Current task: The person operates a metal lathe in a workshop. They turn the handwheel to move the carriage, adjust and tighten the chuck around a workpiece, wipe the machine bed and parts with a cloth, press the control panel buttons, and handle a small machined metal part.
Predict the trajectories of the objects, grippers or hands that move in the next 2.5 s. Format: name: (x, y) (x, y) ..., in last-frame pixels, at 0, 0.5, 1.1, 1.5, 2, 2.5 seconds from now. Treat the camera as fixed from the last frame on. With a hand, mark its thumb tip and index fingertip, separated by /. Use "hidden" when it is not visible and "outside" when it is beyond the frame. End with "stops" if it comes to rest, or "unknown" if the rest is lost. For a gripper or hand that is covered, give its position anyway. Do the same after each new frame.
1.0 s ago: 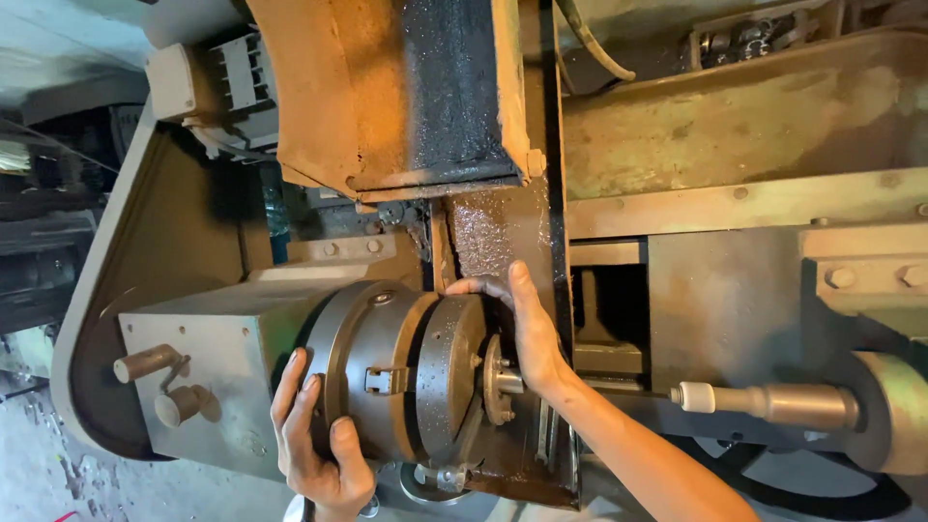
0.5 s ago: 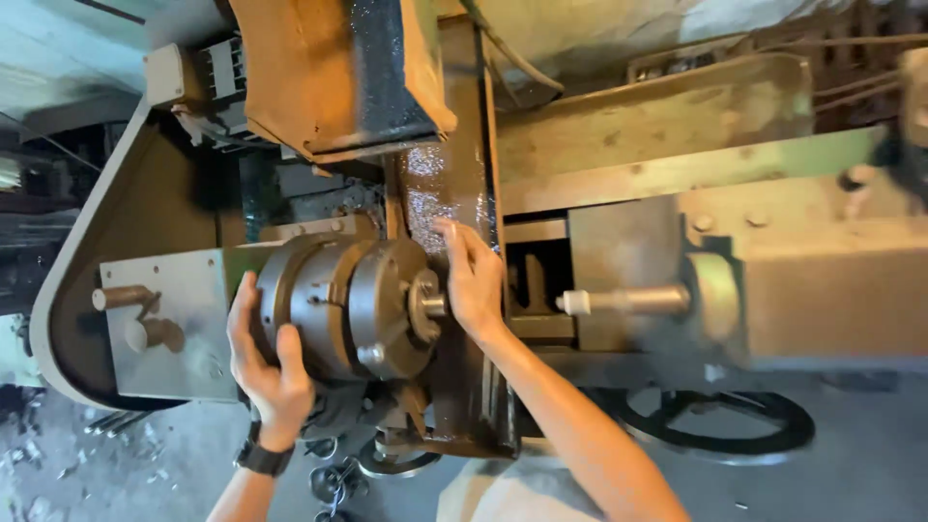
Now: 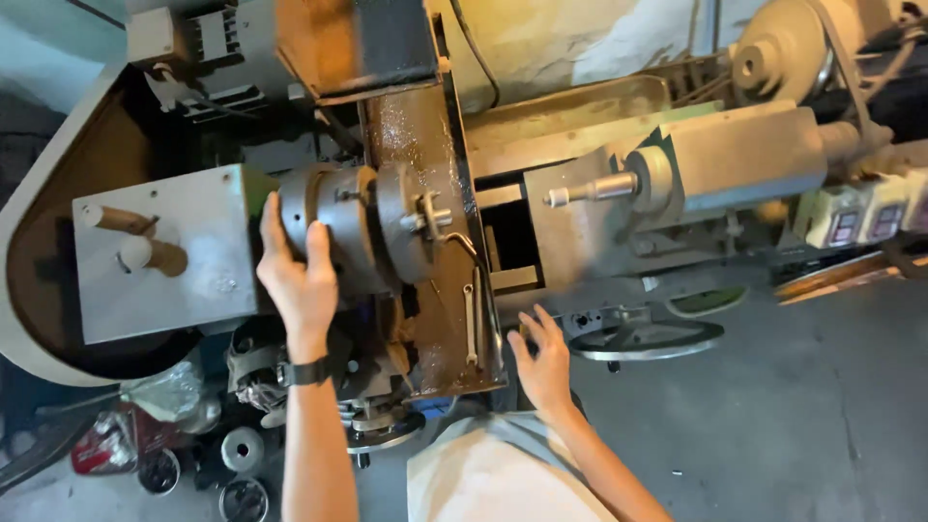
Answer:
round metal lathe chuck: (355, 228) (354, 236) (335, 251) (380, 219) (383, 212) (373, 219)
long bent metal wrench: (486, 287) (485, 298) (476, 415) (435, 325) (424, 324) (500, 404)
left hand: (316, 226)/(276, 194) (329, 234)/(281, 201) (347, 283)/(306, 252) (455, 210)/(460, 193) (462, 208)/(464, 199) (481, 204)/(466, 194)
right hand: (511, 337)/(521, 320) (488, 360)/(502, 350) (486, 424)/(467, 413) (443, 352)/(424, 334) (421, 338)/(410, 329) (499, 396)/(486, 398)

